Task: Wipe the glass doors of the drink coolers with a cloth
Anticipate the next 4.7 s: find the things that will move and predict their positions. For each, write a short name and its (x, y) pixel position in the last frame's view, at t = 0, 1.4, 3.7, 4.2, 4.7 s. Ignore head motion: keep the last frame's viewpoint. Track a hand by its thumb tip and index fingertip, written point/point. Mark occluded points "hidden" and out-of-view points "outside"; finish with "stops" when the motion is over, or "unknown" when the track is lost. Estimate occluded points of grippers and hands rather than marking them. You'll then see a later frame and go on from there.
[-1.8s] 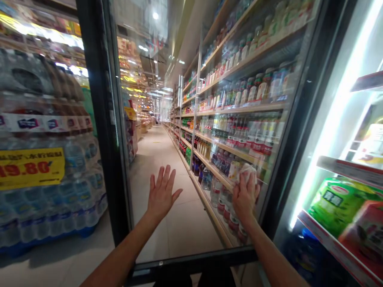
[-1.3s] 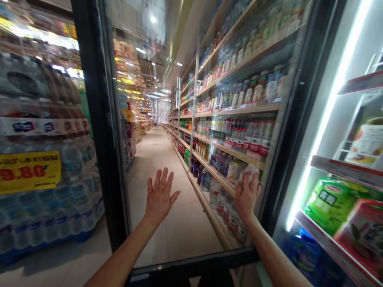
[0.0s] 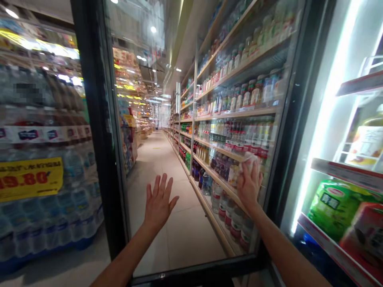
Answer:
white cloth: (250, 161) (193, 159) hidden hidden (195, 227)
black-framed glass cooler door: (196, 130) (191, 129) (205, 115) stops
left hand: (175, 194)/(172, 178) (151, 186)/(142, 168) (238, 177)/(241, 176) (186, 236)/(187, 225) (189, 225)/(191, 208)
right hand: (240, 174)/(241, 162) (180, 179)/(172, 167) unknown

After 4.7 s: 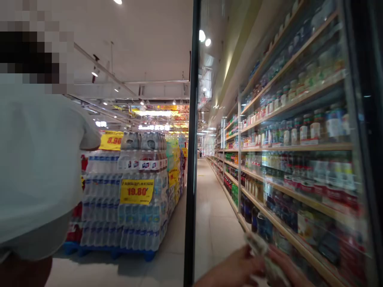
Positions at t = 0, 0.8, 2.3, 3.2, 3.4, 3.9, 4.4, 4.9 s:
white cloth: (263, 257) (318, 169) (279, 159) (251, 144) (200, 132) (209, 140) (228, 190) (233, 219)
black-framed glass cooler door: (263, 159) (248, 162) (252, 162) (259, 159) stops
left hand: (258, 250)/(256, 239) (219, 184)/(213, 171) (221, 186)/(214, 171) (256, 156)/(256, 143) (220, 140)/(216, 129) (223, 155)/(221, 143) (222, 198)/(230, 191) (225, 217)/(237, 216)

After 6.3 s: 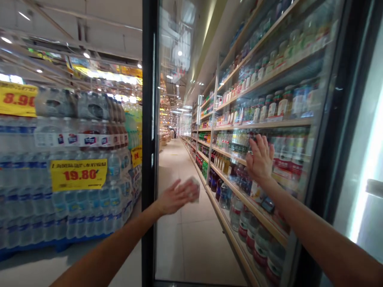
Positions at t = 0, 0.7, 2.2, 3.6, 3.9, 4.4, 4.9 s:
white cloth: (193, 190) (205, 205) (232, 173) (280, 200) (232, 203) (260, 207) (251, 205)
black-framed glass cooler door: (229, 136) (229, 136) (227, 138) (223, 140) stops
left hand: (186, 200)/(197, 197) (195, 206)/(208, 205) (195, 186)/(191, 169) (196, 207)/(192, 191) stops
right hand: (248, 152)/(251, 138) (242, 159)/(244, 144) (230, 189)/(226, 177) (254, 211)/(260, 199) (235, 220)/(231, 207) (254, 222)/(252, 209) (244, 220)/(243, 207)

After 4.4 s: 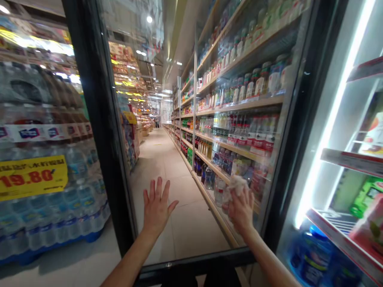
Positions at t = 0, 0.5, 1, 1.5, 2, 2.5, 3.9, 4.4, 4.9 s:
white cloth: (236, 186) (229, 185) (238, 172) (244, 164) (265, 159) (272, 138) (223, 54) (142, 34) (135, 106)
black-framed glass cooler door: (199, 124) (199, 123) (200, 124) (199, 122) (199, 121) (197, 117) (199, 101) (194, 99) (193, 108)
left hand: (174, 197)/(168, 181) (174, 197)/(168, 181) (174, 198)/(168, 181) (173, 197)/(167, 182) (168, 192)/(166, 178) (171, 168)/(164, 151) (147, 114)/(133, 91) (105, 114)/(89, 88) (95, 142)/(85, 119)
right hand: (231, 201)/(229, 189) (222, 200)/(221, 188) (224, 186)/(233, 173) (236, 175)/(242, 163) (250, 162)/(261, 151) (255, 145)/(266, 133) (213, 66)/(221, 46) (143, 48)/(137, 20) (139, 134)/(126, 119)

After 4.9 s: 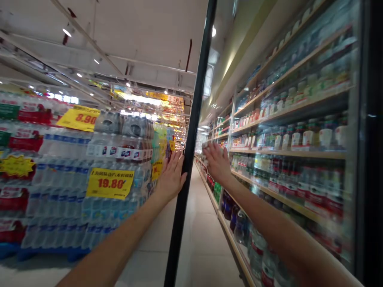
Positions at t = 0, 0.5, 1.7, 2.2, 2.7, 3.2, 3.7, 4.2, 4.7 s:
white cloth: (208, 150) (222, 182) (266, 204) (258, 209) (298, 222) (307, 220) (298, 226) (270, 227) (301, 226)
black-framed glass cooler door: (257, 159) (257, 162) (251, 168) (257, 171) (257, 170) (256, 170) (252, 169) stops
left hand: (184, 172)/(183, 157) (203, 203)/(206, 187) (241, 216)/(235, 197) (242, 217)/(235, 199) (242, 217)/(235, 199) (244, 218)/(236, 200) (245, 224)/(239, 205) stops
right hand: (206, 169)/(200, 158) (223, 203)/(216, 192) (270, 217)/(267, 202) (266, 221)/(260, 208) (283, 231)/(285, 214) (291, 231)/(298, 215) (298, 242)/(296, 224) (284, 244)/(274, 225) (300, 239)/(296, 221)

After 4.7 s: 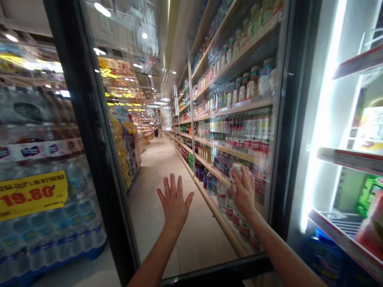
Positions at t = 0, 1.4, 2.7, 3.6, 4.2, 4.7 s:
white cloth: (237, 173) (173, 159) (175, 198) (178, 138) (218, 153) (250, 154)
black-framed glass cooler door: (190, 133) (202, 132) (202, 132) (196, 131) (194, 129) (191, 132)
left hand: (190, 190)/(180, 176) (177, 170)/(175, 156) (168, 195)/(179, 185) (182, 157)/(187, 143) (216, 155)/(222, 143) (250, 158)/(256, 148)
right hand: (236, 183)/(233, 170) (228, 161)/(235, 146) (224, 163)/(226, 149) (218, 163)/(214, 150) (242, 164)/(241, 149) (271, 171)/(273, 155)

